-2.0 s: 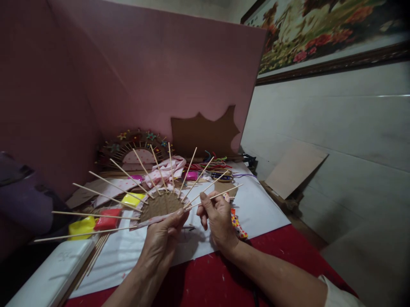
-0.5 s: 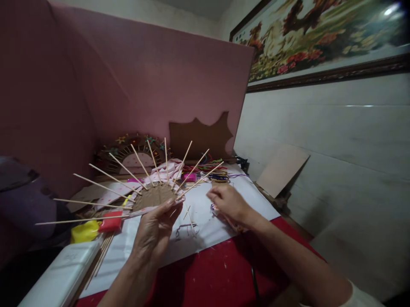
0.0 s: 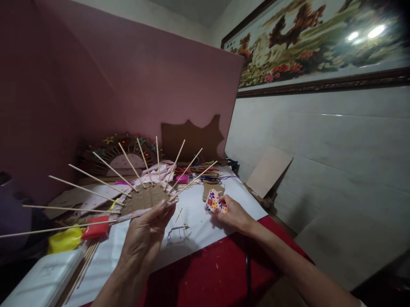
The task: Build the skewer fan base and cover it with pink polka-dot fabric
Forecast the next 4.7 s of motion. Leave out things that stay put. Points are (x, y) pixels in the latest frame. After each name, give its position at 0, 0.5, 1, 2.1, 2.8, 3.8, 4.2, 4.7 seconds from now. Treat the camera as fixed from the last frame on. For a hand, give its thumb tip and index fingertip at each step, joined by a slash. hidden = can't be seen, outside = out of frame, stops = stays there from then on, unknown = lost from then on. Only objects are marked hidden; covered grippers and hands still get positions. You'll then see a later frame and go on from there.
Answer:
cardboard fan base with radiating skewers: (145, 200) (149, 201) (154, 198) stops
floral patterned hot glue gun: (216, 205) (223, 209) (213, 212) (212, 214) (217, 213) (217, 213) (215, 212) (210, 213)
left hand: (165, 203)/(167, 200) (165, 202)/(169, 203) (170, 202)/(174, 208) (172, 202)/(177, 208) stops
right hand: (217, 212)/(216, 203) (219, 219)/(223, 238) (208, 225)/(207, 232) (205, 226)/(203, 232) (209, 225)/(207, 228) (209, 222)/(203, 219) (208, 224)/(203, 222) (203, 223)/(196, 220)

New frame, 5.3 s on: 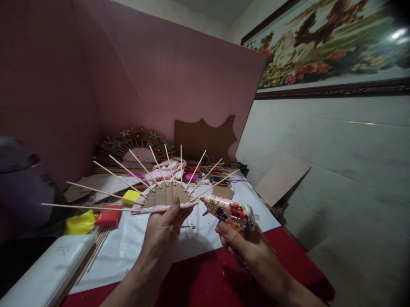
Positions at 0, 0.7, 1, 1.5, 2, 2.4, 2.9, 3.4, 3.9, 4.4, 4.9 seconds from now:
cardboard fan base with radiating skewers: (166, 196) (166, 198) (158, 195) (151, 194) (145, 194) (166, 201) stops
floral patterned hot glue gun: (229, 212) (250, 187) (234, 191) (248, 229) stops
single wooden skewer: hidden hidden hidden hidden (221, 182) (224, 195) stops
left hand: (182, 197)/(184, 207) (182, 197)/(184, 204) (173, 195)/(179, 198) (166, 192)/(171, 198) (163, 193)/(168, 196) (183, 203)/(188, 202) stops
right hand: (220, 224)/(213, 218) (244, 196)/(229, 200) (231, 199)/(231, 195) (205, 213)/(201, 212) (211, 183)/(210, 187) (216, 192)/(217, 198) stops

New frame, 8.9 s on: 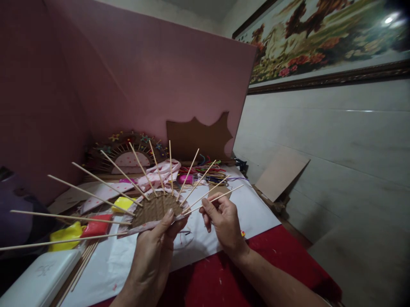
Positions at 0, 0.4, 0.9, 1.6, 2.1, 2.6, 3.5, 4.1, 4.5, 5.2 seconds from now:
right hand: (204, 198)/(206, 205) (204, 198)/(206, 205) (204, 198)/(207, 204) (204, 196)/(207, 203) (204, 196)/(207, 203) (208, 195)/(202, 204) (197, 203)/(199, 210) stops

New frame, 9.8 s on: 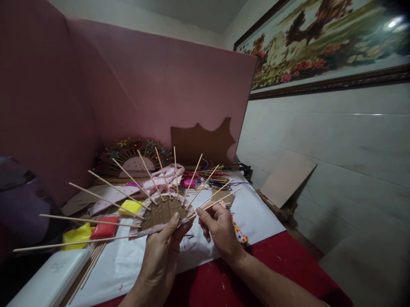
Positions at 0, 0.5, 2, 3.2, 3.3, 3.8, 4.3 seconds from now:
single wooden skewer: (215, 203) (215, 203) (220, 197) (221, 191) (222, 191) (222, 196) (216, 191)
left hand: (184, 214)/(186, 215) (184, 216)/(186, 215) (179, 210)/(189, 211) (168, 206)/(177, 206) (169, 206)/(176, 206) (168, 205)/(176, 207) (166, 207)/(170, 205)

